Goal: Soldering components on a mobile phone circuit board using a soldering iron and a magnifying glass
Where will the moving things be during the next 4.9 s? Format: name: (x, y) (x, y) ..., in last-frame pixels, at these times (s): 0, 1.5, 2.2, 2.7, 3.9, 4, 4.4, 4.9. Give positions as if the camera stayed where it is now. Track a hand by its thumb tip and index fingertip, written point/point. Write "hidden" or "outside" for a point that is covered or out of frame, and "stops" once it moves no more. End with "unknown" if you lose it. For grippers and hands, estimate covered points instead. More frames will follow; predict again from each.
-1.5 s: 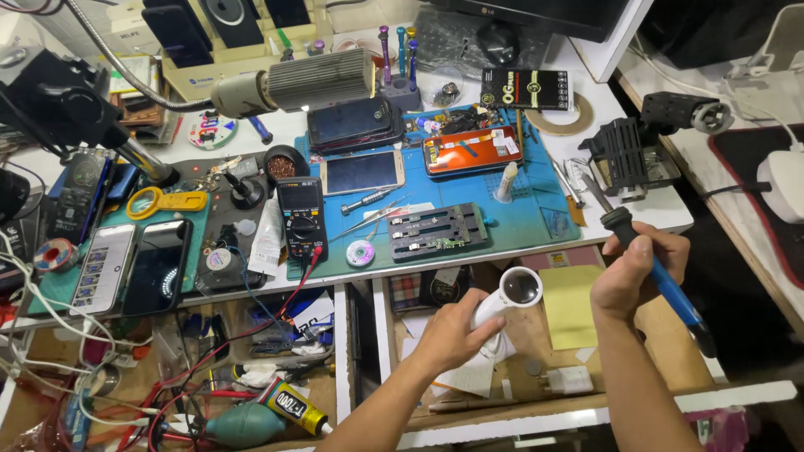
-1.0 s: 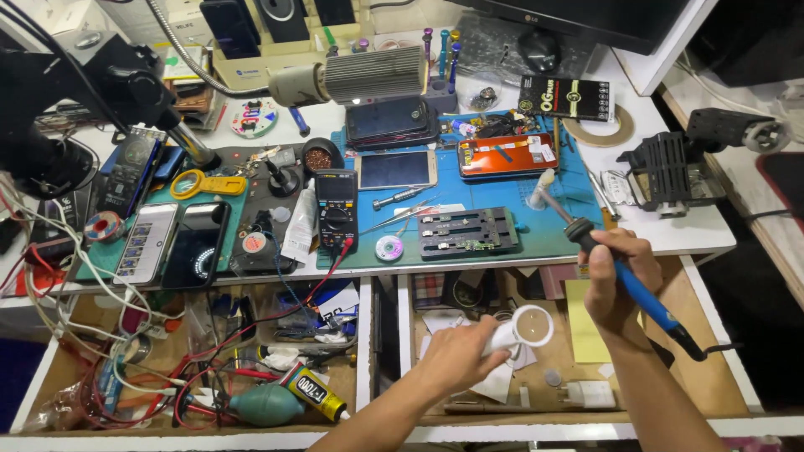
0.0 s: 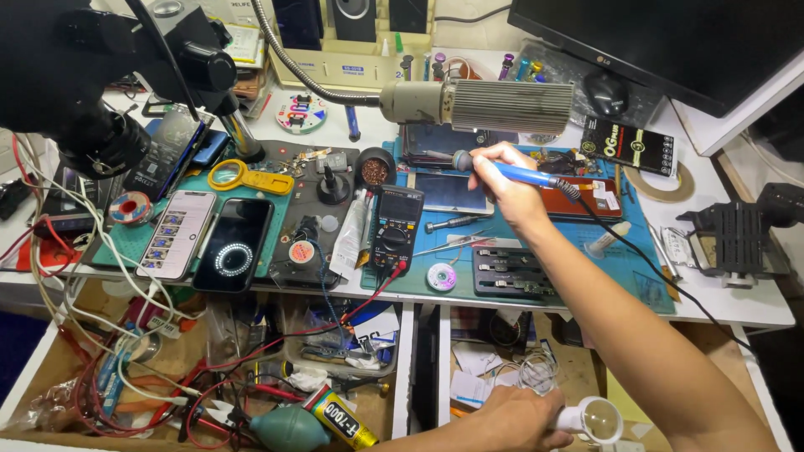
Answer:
blue-handled soldering iron: (507, 171) (427, 150) (422, 151) (422, 153) (438, 158) (450, 168) (589, 250) (675, 310)
white handheld magnifying glass: (582, 418) (576, 418) (574, 417) (576, 417) (573, 416) (572, 415) (574, 414) (536, 329)
left hand: (571, 439)/(549, 412) (566, 435)/(545, 407) (567, 436)/(548, 407) (564, 440)/(547, 410) (564, 437)/(541, 407) (565, 437)/(541, 408) (571, 433)/(552, 407) (539, 361)/(541, 325)
right hand: (475, 158)/(469, 160) (400, 152)/(401, 160) (397, 152)/(404, 164) (398, 158)/(402, 165) (410, 160)/(417, 170) (426, 163)/(430, 168) (557, 231)/(552, 223) (646, 281)/(647, 274)

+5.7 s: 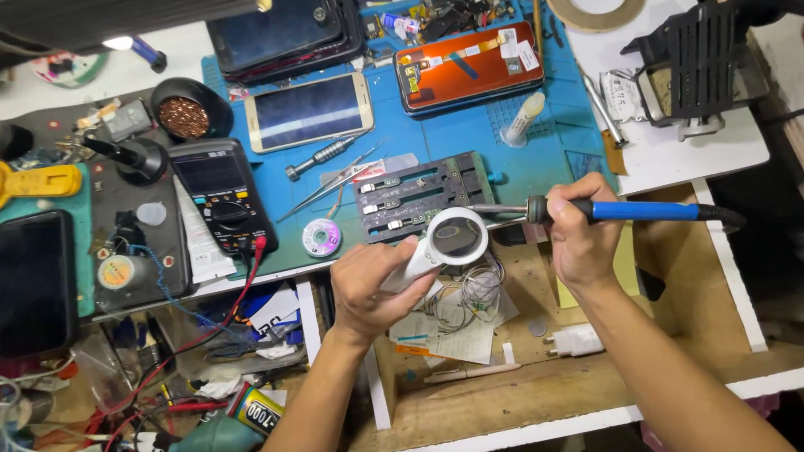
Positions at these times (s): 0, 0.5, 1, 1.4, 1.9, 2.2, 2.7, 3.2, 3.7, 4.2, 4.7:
blue-handled soldering iron: (601, 211) (591, 218) stops
right hand: (553, 194)/(559, 198) (543, 205)/(553, 207) (539, 207)/(548, 209) (539, 207)/(547, 209) (542, 207)/(549, 210) (539, 207)/(546, 210) (538, 209)/(545, 210) (539, 209)/(545, 210) (540, 209)/(547, 211) (539, 210)/(545, 211) (545, 206)/(551, 209)

